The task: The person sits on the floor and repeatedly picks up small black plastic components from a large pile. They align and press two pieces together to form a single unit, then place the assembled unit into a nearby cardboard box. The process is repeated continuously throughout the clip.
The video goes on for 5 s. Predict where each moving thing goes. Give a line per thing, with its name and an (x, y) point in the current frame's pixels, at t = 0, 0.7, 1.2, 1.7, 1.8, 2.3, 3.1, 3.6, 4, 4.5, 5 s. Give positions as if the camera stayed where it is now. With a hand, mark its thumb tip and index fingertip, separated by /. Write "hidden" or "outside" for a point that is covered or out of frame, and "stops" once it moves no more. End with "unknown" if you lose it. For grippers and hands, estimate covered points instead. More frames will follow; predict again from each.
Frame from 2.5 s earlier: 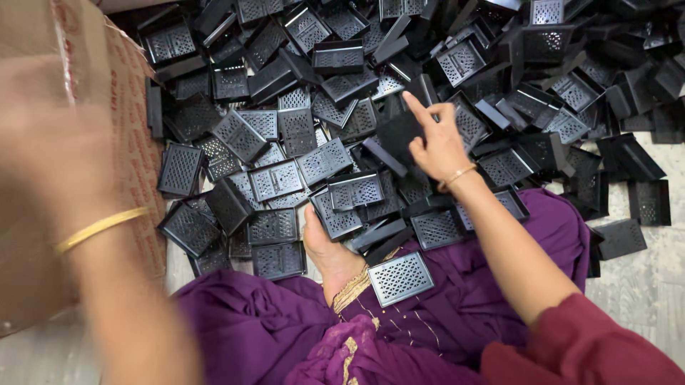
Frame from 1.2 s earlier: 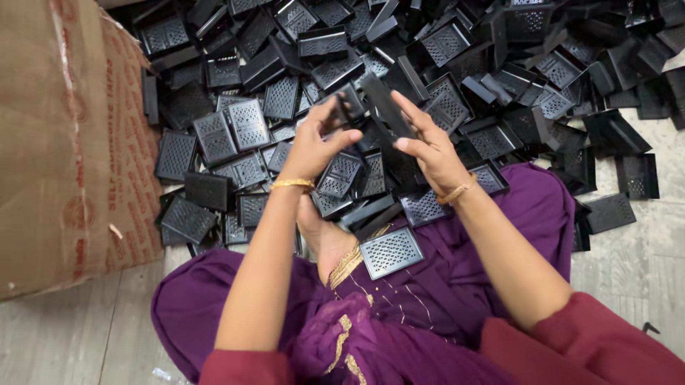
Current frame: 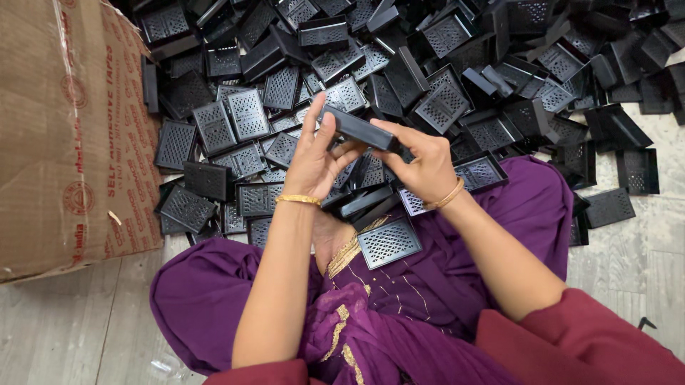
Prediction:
large cardboard box: (75, 139) (75, 139) (60, 133) (60, 154) (52, 161) stops
black perforated plastic half: (338, 61) (338, 61) (328, 50) hidden hidden hidden hidden hidden hidden hidden hidden
black perforated plastic half: (187, 209) (187, 209) (187, 209) (187, 209) (187, 209) (212, 202) hidden hidden hidden hidden hidden
black perforated plastic half: (260, 199) (260, 199) (260, 199) (260, 199) (260, 199) (273, 186) (249, 131) stops
black perforated plastic half: hidden hidden hidden hidden hidden hidden (295, 167) (349, 139) (348, 109) stops
black perforated plastic half: hidden hidden hidden hidden hidden hidden hidden (272, 162) (285, 186) (298, 174) (281, 186)
right hand: (379, 155)/(381, 122) (395, 124)/(396, 103) (349, 72)/(342, 56) (234, 361)/(206, 358) (241, 327)/(220, 320) (297, 201)/(289, 195) (312, 158)/(308, 130) (360, 130)/(357, 112) (352, 158)/(361, 139) (347, 162)/(350, 136) (318, 179)/(333, 147)

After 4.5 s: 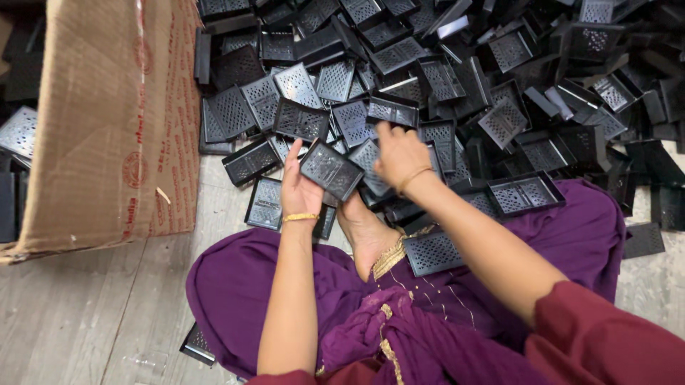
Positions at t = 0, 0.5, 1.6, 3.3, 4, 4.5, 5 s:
black perforated plastic half: (300, 121) (300, 121) (300, 121) (300, 121) (295, 138) (344, 178) (329, 163)
black perforated plastic half: (331, 170) (308, 180) (321, 166) hidden hidden hidden hidden
black perforated plastic half: (367, 166) (364, 172) (346, 171) hidden hidden hidden hidden
black perforated plastic half: hidden hidden hidden hidden (330, 61) (371, 164) (361, 169)
left hand: (294, 161)/(298, 138) (273, 156)/(284, 151) (317, 181)/(307, 130) (148, 135)/(141, 94) (296, 167)/(287, 163) (332, 184)/(323, 142) (337, 183)/(319, 134)
right hand: (379, 163)/(385, 138) (349, 177)/(368, 147) (334, 200)/(339, 142) (374, 109)/(365, 98) (357, 92)/(348, 80) (386, 153)/(373, 127) (358, 201)/(346, 140)

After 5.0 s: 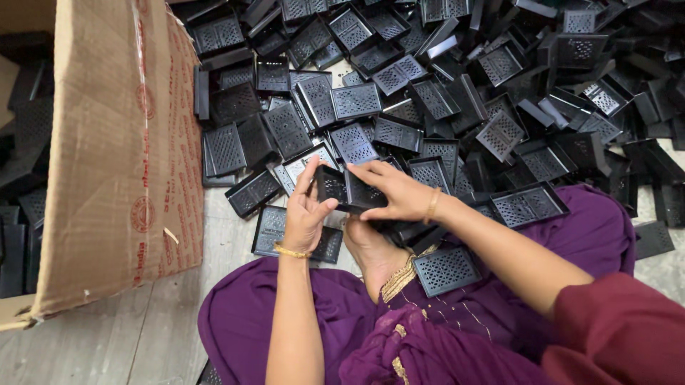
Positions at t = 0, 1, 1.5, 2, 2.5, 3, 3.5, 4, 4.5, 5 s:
black perforated plastic half: (332, 187) (342, 197) (346, 197) (346, 195) (355, 196) (374, 203) (392, 203) (411, 233) (419, 224) (445, 217)
black perforated plastic half: (363, 189) (360, 197) (346, 183) (346, 182) (371, 195) (387, 199) (393, 192) (412, 228) (430, 221) (451, 218)
left hand: (340, 206)/(319, 158) (356, 222)/(338, 169) (321, 194)/(320, 173) (331, 199)/(317, 164) (369, 223)/(348, 166) (386, 228)/(369, 169) (369, 208)/(365, 183) (372, 192)/(392, 203) (409, 202)/(421, 210) (453, 233)/(459, 195)
right hand: (363, 221)/(346, 163) (361, 230)/(342, 169) (365, 214)/(353, 167) (368, 216)/(351, 176) (375, 223)/(356, 172) (388, 229)/(371, 176) (413, 231)/(395, 174) (450, 257)/(417, 220) (453, 252)/(421, 195) (454, 229)/(431, 183)

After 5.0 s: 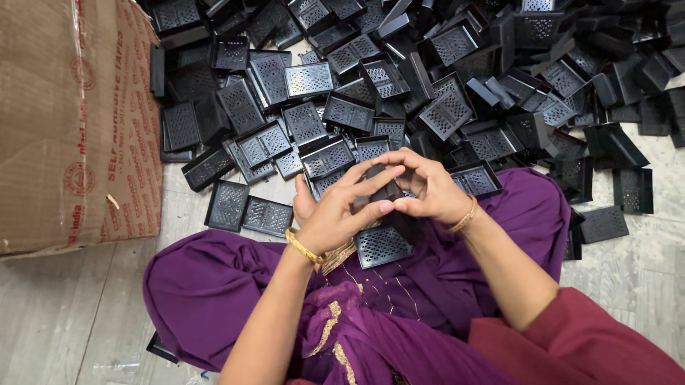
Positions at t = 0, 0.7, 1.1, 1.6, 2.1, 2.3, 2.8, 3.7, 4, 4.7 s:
black perforated plastic half: (383, 192) (398, 194) (381, 185) (368, 188) (371, 182) (373, 182) (376, 179) (380, 176) (388, 190) (404, 191)
black perforated plastic half: (393, 195) (407, 190) (427, 166) (406, 191) (397, 183) (399, 180) (399, 177) (401, 183) (398, 188) (411, 189)
left hand: (390, 209)/(399, 172) (420, 227)/(386, 145) (352, 189)/(371, 149) (340, 160)/(378, 145) (351, 155)/(343, 151) (349, 156)/(352, 156) (355, 151)/(379, 157) (365, 154)/(391, 159) (373, 152)/(405, 169) (426, 227)/(388, 140)
right hand: (396, 205)/(380, 162) (406, 159)/(392, 150) (426, 164)/(422, 132) (409, 229)/(397, 158) (396, 220)/(391, 153) (397, 214)/(392, 150) (402, 211)/(397, 147) (397, 208)/(393, 149) (396, 194)/(389, 149) (408, 166)/(400, 150)

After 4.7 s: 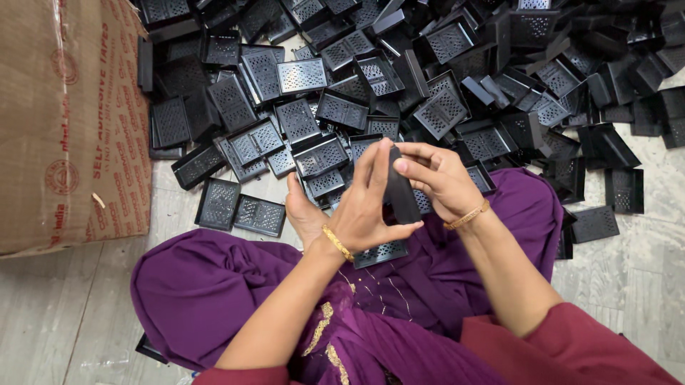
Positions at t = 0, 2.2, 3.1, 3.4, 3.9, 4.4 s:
black perforated plastic half: (255, 141) (255, 141) (278, 171) (264, 183) (266, 161) (272, 174)
black perforated plastic half: (296, 121) (306, 123) (288, 164) (277, 181) (291, 171) (282, 166)
left hand: (419, 227)/(382, 139) (59, 126)/(46, 117) (262, 157)/(266, 141) (246, 165)/(257, 145) (263, 172)/(271, 133) (247, 158)/(263, 145)
right hand: (402, 165)/(394, 149) (328, 134)/(322, 113) (278, 172)/(284, 135) (279, 213)/(268, 160) (283, 185)/(286, 141) (280, 187)/(281, 149)

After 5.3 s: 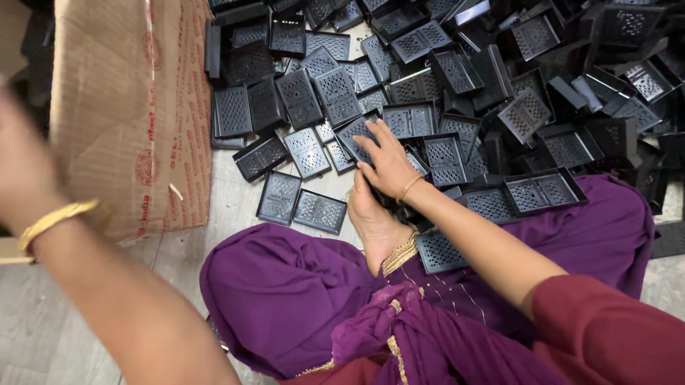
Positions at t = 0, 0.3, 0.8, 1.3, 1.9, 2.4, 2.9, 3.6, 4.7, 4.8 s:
black perforated plastic half: (338, 96) (338, 96) (338, 108) (293, 173) (313, 170) (314, 170) (315, 159) (327, 170) hidden hidden
black perforated plastic half: hidden hidden hidden (328, 75) (337, 167) (354, 150) (342, 165) (332, 161) hidden hidden
left hand: (15, 100)/(17, 100) (205, 108)/(205, 90) (302, 147)/(301, 134) (257, 158)/(272, 136) (303, 163)/(287, 142) (277, 160)/(289, 139) (302, 166)/(304, 130) (289, 158)/(305, 142) (118, 99)/(89, 78) (203, 99)/(193, 78)
right hand: (361, 163)/(356, 135) (351, 134)/(350, 109) (335, 143)/(341, 92) (314, 105)/(316, 75) (346, 185)/(327, 135) (352, 162)/(346, 125) (339, 193)/(349, 142) (347, 194)/(343, 146) (368, 160)/(361, 142) (363, 157)/(356, 141)

